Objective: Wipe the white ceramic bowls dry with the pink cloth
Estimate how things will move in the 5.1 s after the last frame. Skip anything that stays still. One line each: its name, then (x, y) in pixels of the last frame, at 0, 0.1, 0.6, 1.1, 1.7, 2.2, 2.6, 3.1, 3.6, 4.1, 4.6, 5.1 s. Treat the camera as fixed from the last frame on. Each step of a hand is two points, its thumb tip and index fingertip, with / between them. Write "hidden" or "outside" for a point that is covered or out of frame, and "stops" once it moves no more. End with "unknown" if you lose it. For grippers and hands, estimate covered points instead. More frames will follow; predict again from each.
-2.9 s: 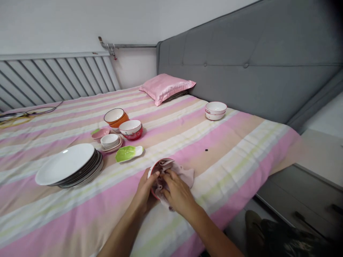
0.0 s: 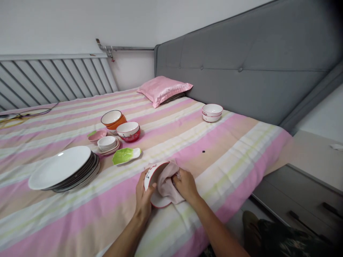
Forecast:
white ceramic bowl with red rim and pattern: (158, 185) (156, 184) (149, 177) (161, 175) (155, 176) (156, 176) (158, 177) stops
pink cloth: (169, 182) (168, 181) (157, 188) (170, 182) (166, 182) (166, 183) (169, 185) (169, 187) (168, 188) (169, 196) (168, 197) (169, 194)
left hand: (155, 181)/(154, 167) (153, 181)/(150, 167) (141, 182)/(136, 167) (156, 175)/(149, 163) (146, 172)/(147, 165) (147, 176)/(149, 165) (147, 174)/(148, 165) (147, 176)/(149, 166) (147, 178)/(150, 166) (147, 182)/(153, 167) stops
right hand: (175, 175)/(172, 175) (173, 175)/(171, 177) (156, 179)/(153, 180) (180, 168)/(176, 168) (173, 173)/(172, 161) (172, 174)/(166, 162) (174, 173)/(172, 172) (175, 179)/(172, 176) (169, 172)/(171, 162) (175, 172)/(165, 160) (166, 172)/(152, 167) (168, 179)/(151, 164)

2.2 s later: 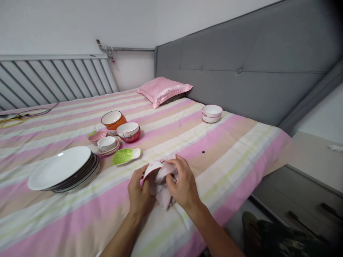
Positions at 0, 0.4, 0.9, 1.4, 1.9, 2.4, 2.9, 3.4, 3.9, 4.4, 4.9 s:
pink cloth: (167, 183) (170, 185) (170, 187) (169, 188) (169, 196) (169, 197) (169, 194) (170, 192) (169, 194) stops
left hand: (148, 176)/(150, 165) (148, 175)/(149, 166) (147, 176)/(149, 166) (147, 178)/(150, 167) (148, 183)/(153, 168) (149, 183)/(156, 169) (148, 183)/(154, 168) (148, 182)/(155, 168) (149, 180)/(154, 167) (148, 176)/(150, 166) (148, 175)/(150, 166)
right hand: (173, 174)/(167, 162) (174, 174)/(172, 172) (176, 179)/(172, 176) (169, 172)/(171, 162) (175, 172)/(165, 161) (166, 173)/(153, 167) (169, 179)/(152, 164) (175, 181)/(157, 162) (168, 170)/(156, 163) (171, 167)/(162, 160) (173, 170)/(167, 163)

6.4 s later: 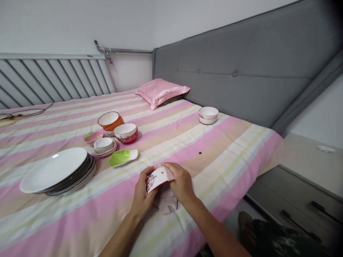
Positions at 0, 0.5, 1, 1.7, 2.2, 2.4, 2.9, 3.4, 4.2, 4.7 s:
white ceramic bowl with red rim and pattern: (159, 178) (161, 177) (157, 181) (157, 180) (161, 178) (160, 178) (154, 184) (157, 181) (160, 177) (153, 184)
pink cloth: (166, 198) (167, 197) (166, 196) (167, 200) (167, 199) (166, 199) (164, 204) (167, 201) (168, 200) (165, 207)
left hand: (156, 184)/(154, 168) (155, 182)/(154, 168) (158, 189)/(152, 166) (158, 186)/(151, 166) (157, 186)/(152, 166) (157, 186)/(152, 166) (158, 192)/(152, 165) stops
right hand: (174, 178)/(161, 165) (174, 176)/(168, 166) (165, 170)/(158, 164) (166, 174)/(153, 168) (172, 177)/(165, 168) (172, 178)/(165, 168) (157, 174)/(151, 173) (166, 173)/(153, 168) (175, 177)/(165, 165) (153, 177)/(148, 176)

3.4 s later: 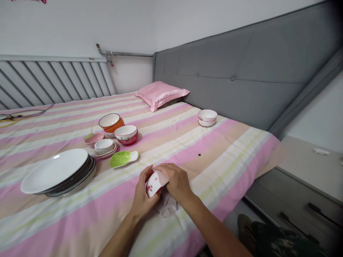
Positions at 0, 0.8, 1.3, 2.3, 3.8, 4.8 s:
right hand: (166, 174)/(154, 169) (175, 178)/(166, 166) (153, 178)/(149, 177) (173, 179)/(164, 170) (167, 176)/(155, 168) (169, 179)/(164, 174)

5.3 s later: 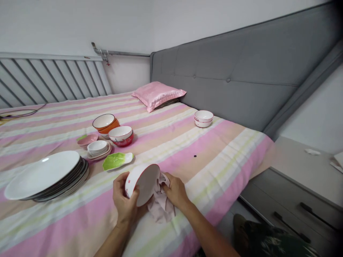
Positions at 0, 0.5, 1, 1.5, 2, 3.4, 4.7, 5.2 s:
white ceramic bowl with red rim and pattern: (143, 184) (143, 174) (143, 165) (154, 133) (154, 140) (157, 142) (160, 142) (163, 144)
pink cloth: (161, 201) (161, 200) (161, 197) (160, 191) (179, 149) (162, 145) (164, 130) (162, 133)
right hand: (164, 184)/(158, 174) (166, 183)/(159, 177) (167, 183)/(159, 175) (159, 204)/(157, 187) (181, 145)/(178, 139) (159, 148)/(156, 148) (162, 129)/(160, 129) (160, 136)/(161, 135)

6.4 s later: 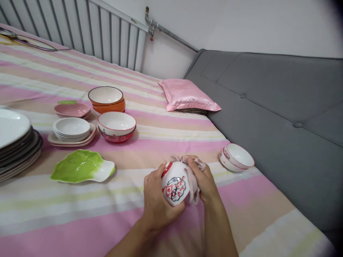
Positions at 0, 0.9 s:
white ceramic bowl with red rim and pattern: (175, 183) (169, 173)
pink cloth: (192, 178) (167, 179)
left hand: (178, 195)/(166, 164) (171, 184)/(153, 159)
right hand: (187, 158)/(184, 159) (158, 185)/(152, 182)

